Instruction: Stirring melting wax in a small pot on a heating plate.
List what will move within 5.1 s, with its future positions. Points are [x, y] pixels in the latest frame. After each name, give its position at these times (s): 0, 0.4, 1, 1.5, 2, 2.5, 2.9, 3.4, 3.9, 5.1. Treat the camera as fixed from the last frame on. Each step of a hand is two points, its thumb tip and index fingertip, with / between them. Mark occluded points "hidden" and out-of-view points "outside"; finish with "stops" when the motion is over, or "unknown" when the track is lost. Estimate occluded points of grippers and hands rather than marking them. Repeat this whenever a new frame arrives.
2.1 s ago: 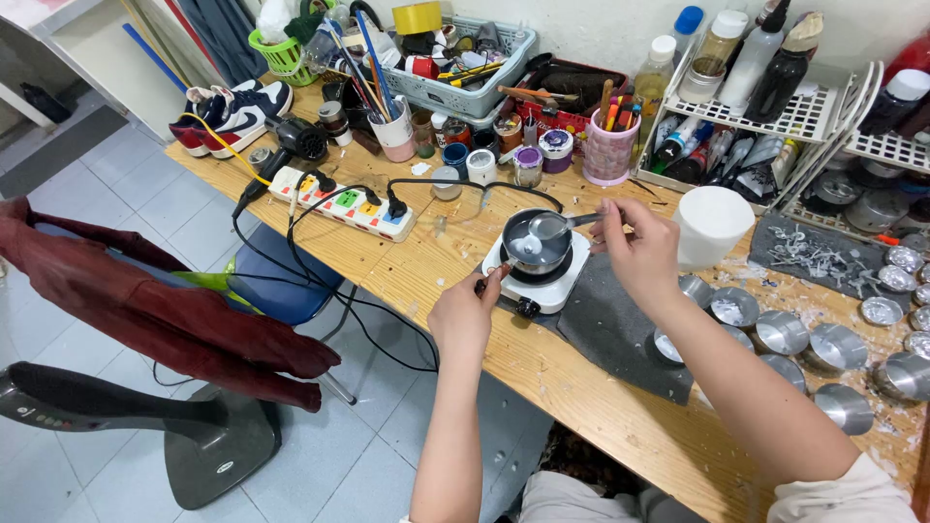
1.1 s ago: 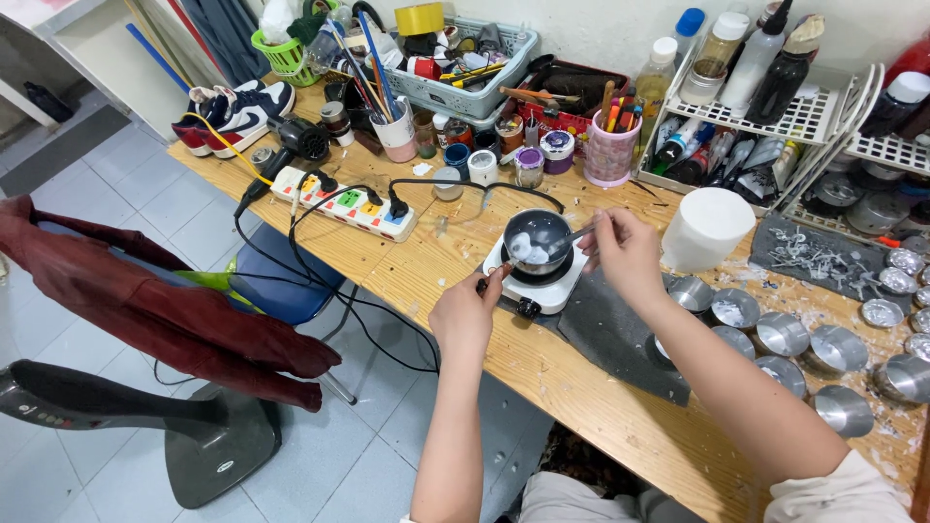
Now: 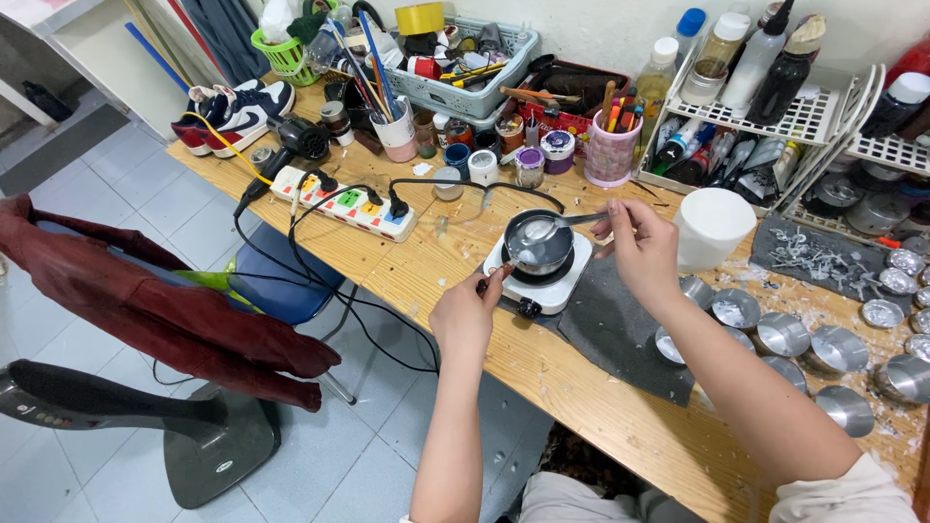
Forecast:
metal spoon: [573, 221] [562, 225] [572, 228] [579, 223] [559, 224] [571, 233] [571, 217] [569, 239] [574, 229] [569, 228]
right hand: [611, 206]/[599, 208] [571, 241]/[571, 233] [606, 210]/[594, 217] [620, 202]/[606, 211] [569, 243]/[569, 234] [609, 203]/[596, 217] [596, 215]/[594, 210] [590, 218]/[583, 233] [608, 206]/[596, 216] [576, 234]/[580, 230]

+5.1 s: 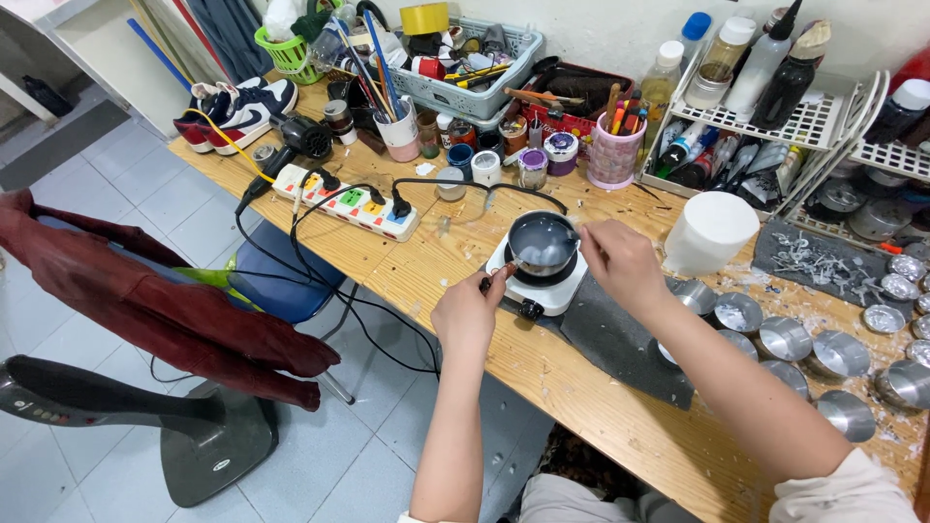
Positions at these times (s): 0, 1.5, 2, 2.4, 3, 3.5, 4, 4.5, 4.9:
metal spoon: [574, 230] [576, 243] [583, 231] [586, 215] [577, 230] [576, 231] [576, 219] [574, 241] [577, 230]
right hand: [581, 235]/[585, 232] [593, 231]/[590, 235] [622, 206]/[607, 220] [629, 198]/[618, 204] [596, 224]/[592, 221] [612, 209]/[598, 220] [603, 220]/[600, 217] [595, 224]/[586, 234] [614, 207]/[601, 219]

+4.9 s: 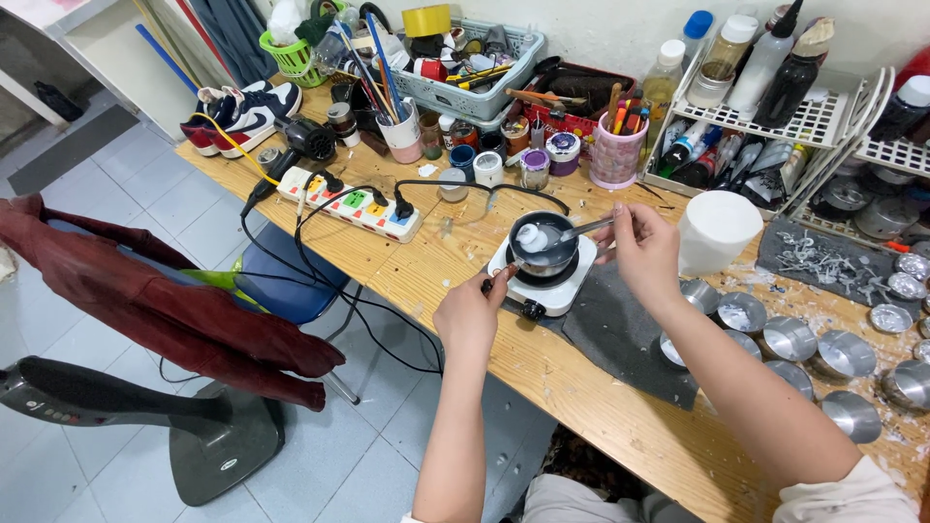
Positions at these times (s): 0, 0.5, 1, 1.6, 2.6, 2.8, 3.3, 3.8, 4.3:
metal spoon: [580, 230] [568, 225] [577, 241] [587, 225] [573, 233] [574, 240] [582, 235] [576, 250] [579, 242]
right hand: [617, 207]/[604, 219] [579, 245]/[582, 236] [601, 222]/[589, 236] [633, 202]/[619, 209] [579, 245]/[586, 243] [588, 232]/[583, 233] [618, 214]/[603, 224] [589, 244]/[590, 241] [615, 220]/[599, 233]

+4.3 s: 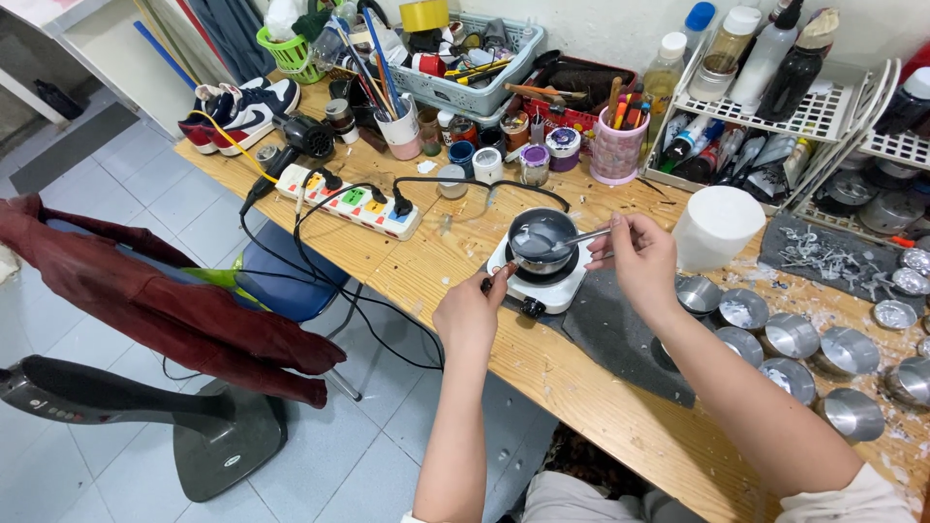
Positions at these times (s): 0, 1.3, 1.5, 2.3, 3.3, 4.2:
metal spoon: [580, 238] [579, 234] [583, 228] [569, 224] [587, 218] [581, 229]
right hand: [616, 216]/[600, 230] [613, 211]/[597, 223] [624, 206]/[607, 216] [578, 249]/[580, 240] [627, 196]/[615, 204] [611, 207]/[599, 215]

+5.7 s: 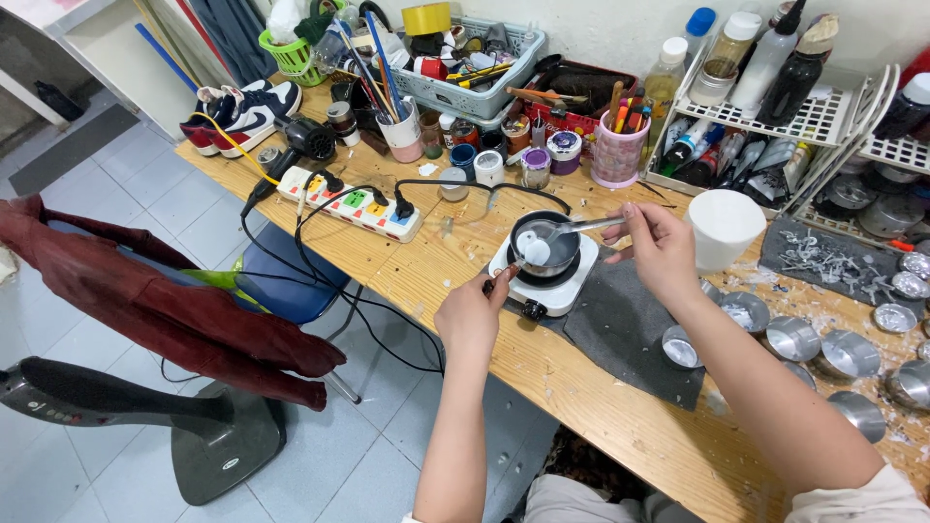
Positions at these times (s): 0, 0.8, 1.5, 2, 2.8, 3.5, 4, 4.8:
metal spoon: [584, 225] [578, 241] [580, 235] [576, 242] [569, 251] [565, 244] [594, 233] [913, 244]
right hand: [628, 209]/[613, 212] [591, 234]/[590, 228] [617, 212]/[602, 222] [614, 225]/[600, 231] [597, 250]/[589, 244] [624, 221]/[606, 231] [658, 211]/[637, 221] outside

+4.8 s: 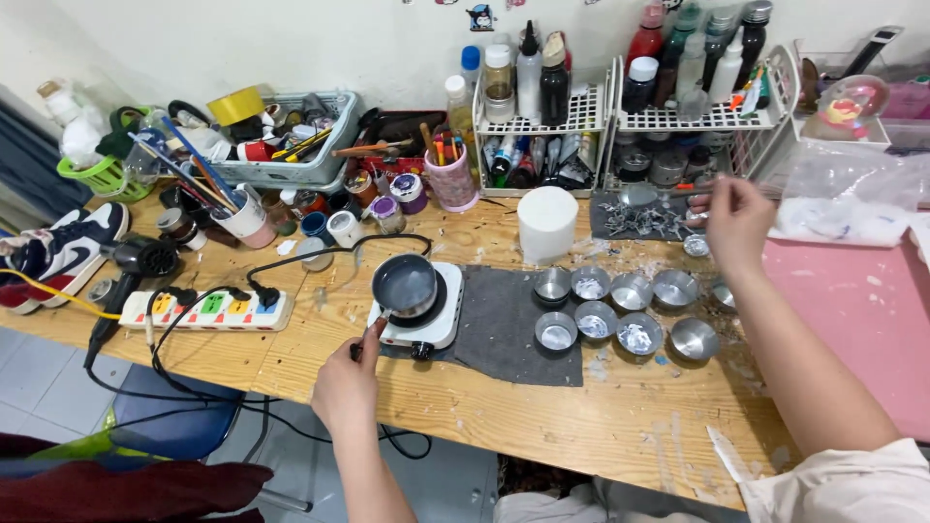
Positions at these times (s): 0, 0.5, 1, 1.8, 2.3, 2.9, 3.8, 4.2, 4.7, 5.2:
metal spoon: [670, 193] [684, 188] [458, 251] [428, 273] [426, 264] [425, 277] [425, 252] [406, 263] [432, 273] [434, 258]
right hand: [717, 177]/[703, 185] [746, 176]/[729, 190] [510, 246]/[496, 245] [442, 259]/[437, 264] [456, 242]/[450, 248] [432, 262]/[433, 260] [447, 235]/[443, 237] [426, 275]/[421, 267] [442, 253]/[441, 263] [454, 234]/[449, 242]

